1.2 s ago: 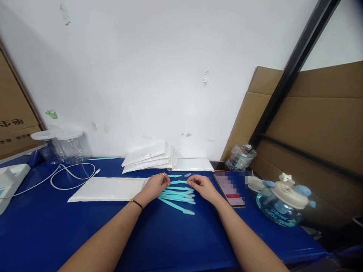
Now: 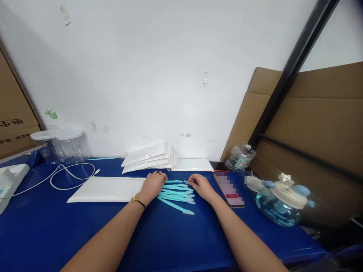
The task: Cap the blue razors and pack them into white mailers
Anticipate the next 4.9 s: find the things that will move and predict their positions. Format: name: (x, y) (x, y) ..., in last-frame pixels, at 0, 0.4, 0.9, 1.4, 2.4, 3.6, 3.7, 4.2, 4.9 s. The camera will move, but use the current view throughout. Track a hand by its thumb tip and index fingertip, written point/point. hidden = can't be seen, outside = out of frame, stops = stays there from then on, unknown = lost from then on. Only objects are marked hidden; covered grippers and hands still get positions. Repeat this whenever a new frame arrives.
white bubble mailer: (108, 190) (108, 190) (108, 190) (108, 190) (108, 190) (109, 196) (124, 192) (159, 187) (161, 193)
bunch of blue razors: (177, 196) (177, 196) (178, 197) (184, 197) (183, 199) (205, 191) (205, 185) (215, 144) (165, 171)
left hand: (166, 178)/(165, 183) (169, 180)/(169, 184) (173, 185)/(173, 184) (177, 205)/(179, 191) (192, 203)/(190, 204) (126, 208)/(138, 183) (138, 200)/(144, 181) (174, 187)/(169, 166) (177, 180)/(165, 165)
right hand: (191, 183)/(190, 183) (189, 184)/(187, 185) (189, 185)/(187, 186) (195, 176)/(192, 176) (183, 188)/(174, 179) (194, 183)/(194, 184) (197, 171)/(196, 174) (214, 121)/(205, 132) (156, 154)/(164, 155)

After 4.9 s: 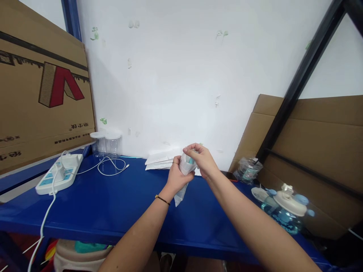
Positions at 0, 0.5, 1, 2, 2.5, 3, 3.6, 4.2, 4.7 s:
white bubble mailer: (183, 178) (183, 172) (187, 179) (202, 166) (206, 168) stops
white bubble mailer: (163, 156) (163, 156) (163, 156) (163, 156) (165, 161) (178, 175) (184, 171) (169, 162) (169, 155)
bunch of blue razors: hidden hidden hidden hidden hidden hidden (200, 195) (190, 192) (187, 193)
left hand: (193, 172)/(185, 161) (195, 177)/(178, 153) (190, 181)/(195, 170) (176, 177)/(176, 174) (163, 160)/(168, 162) (177, 162)/(169, 156) (187, 156)/(177, 146) (175, 146)/(166, 137) (176, 138)/(169, 130)
right hand: (185, 149)/(187, 151) (187, 164)/(191, 152) (198, 179)/(192, 167) (202, 158)/(202, 154) (184, 162)/(179, 158) (199, 202)/(199, 178) (193, 200)/(193, 180) (193, 200)/(191, 186) (194, 198)/(191, 188)

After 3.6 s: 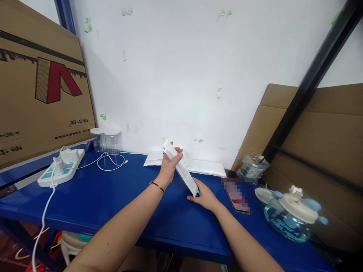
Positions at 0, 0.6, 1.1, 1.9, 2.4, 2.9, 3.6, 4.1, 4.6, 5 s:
white bubble mailer: (181, 168) (165, 159) (165, 152) (161, 153) (138, 154) (129, 173) (131, 177) (127, 176) stops
bunch of blue razors: (197, 193) (187, 190) (184, 191) (184, 191) (182, 190) (183, 191) (184, 192) (190, 194) stops
blue razor: hidden hidden hidden hidden hidden hidden hidden hidden (189, 180) (183, 171)
left hand: (181, 154)/(173, 143) (168, 143)/(160, 133) (169, 135)/(163, 126) (160, 137)/(152, 130) (124, 143)/(124, 140) (118, 165)/(81, 169) (145, 183)/(151, 176) (172, 180)/(174, 177) (185, 183)/(184, 184) (181, 173)/(179, 176)
right hand: (189, 199)/(190, 178) (189, 198)/(188, 184) (190, 196)/(188, 186) (190, 197)/(188, 186) (190, 197)/(188, 186) (198, 186)/(195, 183) (195, 201)/(191, 189) (201, 184)/(199, 185) (197, 182)/(197, 183) (201, 175)/(201, 176)

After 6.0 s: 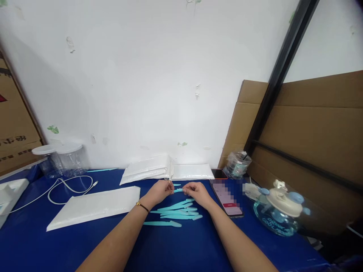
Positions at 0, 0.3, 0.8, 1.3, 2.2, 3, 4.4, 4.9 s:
left hand: (172, 191)/(172, 191) (169, 189)/(169, 186) (172, 196)/(171, 199) (169, 193)/(168, 194) (175, 204)/(172, 204) (169, 191)/(168, 194) (171, 189)/(169, 190) (168, 193)/(166, 194)
right hand: (185, 189)/(184, 189) (193, 187)/(193, 186) (187, 198)/(189, 197) (189, 202)/(190, 199) (190, 208)/(191, 207) (186, 193)/(185, 192) (193, 213)/(193, 210) (191, 191)/(191, 192)

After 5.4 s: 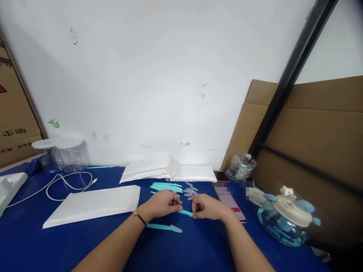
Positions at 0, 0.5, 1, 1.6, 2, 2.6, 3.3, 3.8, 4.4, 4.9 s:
blue razor: (163, 227) (163, 227) (173, 206) hidden hidden hidden hidden hidden hidden hidden
blue razor: (181, 212) (173, 199) hidden hidden hidden hidden hidden hidden hidden hidden
blue razor: hidden hidden hidden (171, 190) (173, 186) (176, 191) (177, 219) stops
left hand: (181, 207)/(179, 206) (168, 217)/(167, 207) (172, 205)/(171, 207) (174, 192)/(171, 192) (175, 189)/(170, 193) (176, 194)/(172, 199) (168, 201)/(168, 196) (169, 191)/(168, 196) stops
right hand: (195, 219)/(195, 215) (195, 191)/(194, 192) (182, 210)/(182, 207) (198, 187)/(194, 185) (194, 187)/(192, 187) (190, 189)/(190, 191) (194, 199)/(193, 200) (193, 191)/(192, 192) (192, 185)/(192, 189) (190, 190)/(189, 189)

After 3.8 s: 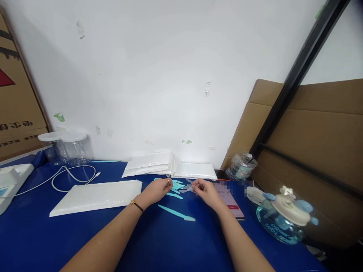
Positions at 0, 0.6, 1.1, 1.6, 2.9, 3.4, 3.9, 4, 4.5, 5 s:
blue razor: (174, 186) (174, 186) (176, 188) (173, 206) stops
blue razor: hidden hidden hidden hidden hidden (169, 188) (171, 193) (173, 193) (176, 196) (176, 197)
left hand: (170, 186)/(169, 191) (171, 186)/(170, 190) (171, 187)/(170, 191) (174, 201)/(174, 200) (170, 196)/(168, 196) (167, 189)/(168, 188) (168, 193)/(167, 194) (170, 193)/(167, 194) (174, 196)/(172, 196) (166, 185)/(168, 182)
right hand: (193, 187)/(192, 188) (193, 182)/(192, 185) (190, 186)/(190, 185) (191, 197)/(190, 197) (186, 202)/(189, 201) (200, 189)/(198, 190) (198, 189)/(197, 191) (195, 190)/(194, 193) (188, 197)/(188, 200) (192, 193)/(191, 192)

